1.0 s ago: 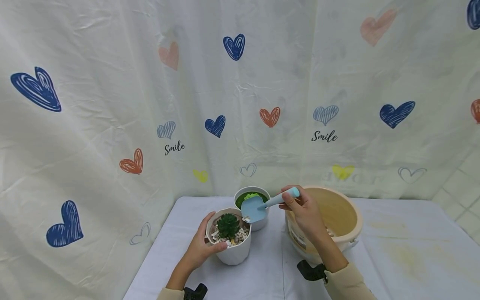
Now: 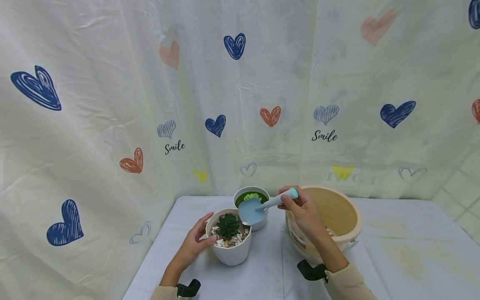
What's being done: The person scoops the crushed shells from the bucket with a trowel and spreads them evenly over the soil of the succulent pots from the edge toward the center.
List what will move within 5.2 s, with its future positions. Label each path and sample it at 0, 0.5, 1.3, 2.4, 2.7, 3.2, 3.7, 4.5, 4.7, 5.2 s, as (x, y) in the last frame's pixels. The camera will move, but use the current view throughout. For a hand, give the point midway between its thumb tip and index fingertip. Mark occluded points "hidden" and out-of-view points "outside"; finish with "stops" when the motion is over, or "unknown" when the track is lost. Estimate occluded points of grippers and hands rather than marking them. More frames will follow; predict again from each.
light blue trowel: (262, 208) (260, 209) (262, 203) (334, 208) (326, 211) (318, 214) stops
left hand: (221, 226) (216, 224) (215, 221) (300, 214) stops
right hand: (286, 196) (285, 197) (292, 191) (347, 196) (333, 199) (326, 202) (326, 202) (330, 198) (332, 195) (340, 190)

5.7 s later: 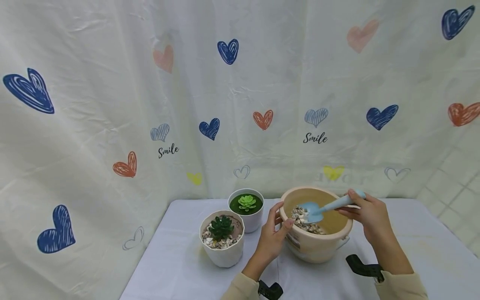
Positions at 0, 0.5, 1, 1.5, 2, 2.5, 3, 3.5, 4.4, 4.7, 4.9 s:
light blue trowel: (323, 209) (330, 208) (328, 200) (304, 199) (282, 203) (267, 206) (263, 210) stops
left hand: (294, 211) (294, 211) (292, 214) (244, 213) (220, 219) (224, 230) stops
right hand: (354, 192) (368, 195) (367, 189) (339, 183) (313, 186) (295, 190) (289, 193) stops

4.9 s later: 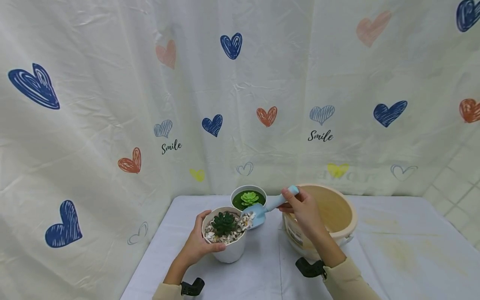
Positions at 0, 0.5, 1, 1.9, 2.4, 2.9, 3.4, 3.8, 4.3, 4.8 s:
left hand: (223, 228) (223, 227) (223, 226) (221, 227) (219, 224) (217, 223) (215, 221) (220, 225) stops

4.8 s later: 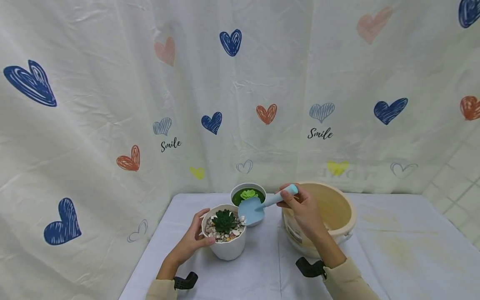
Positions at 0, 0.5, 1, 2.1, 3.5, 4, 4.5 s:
light blue trowel: (263, 206) (262, 205) (262, 204) (325, 199) (314, 210) stops
left hand: (218, 223) (216, 222) (213, 220) (278, 225) (293, 202) stops
right hand: (286, 192) (286, 192) (288, 190) (355, 188) (322, 198) stops

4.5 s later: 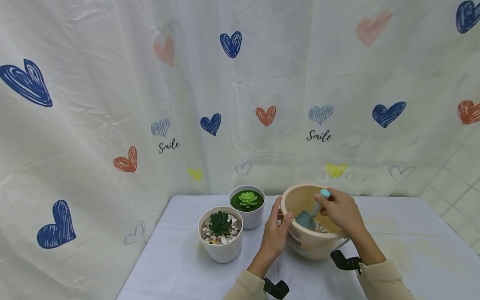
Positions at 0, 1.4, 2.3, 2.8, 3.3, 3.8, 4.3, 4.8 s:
light blue trowel: (311, 214) (319, 210) (330, 209) (324, 203) (291, 204) (268, 202) (263, 207) (262, 211)
left hand: (292, 204) (292, 205) (292, 206) (289, 236) (224, 210) (217, 222) (221, 225) (221, 225)
right hand: (323, 198) (348, 189) (370, 195) (363, 189) (326, 188) (299, 188) (291, 190) (285, 194)

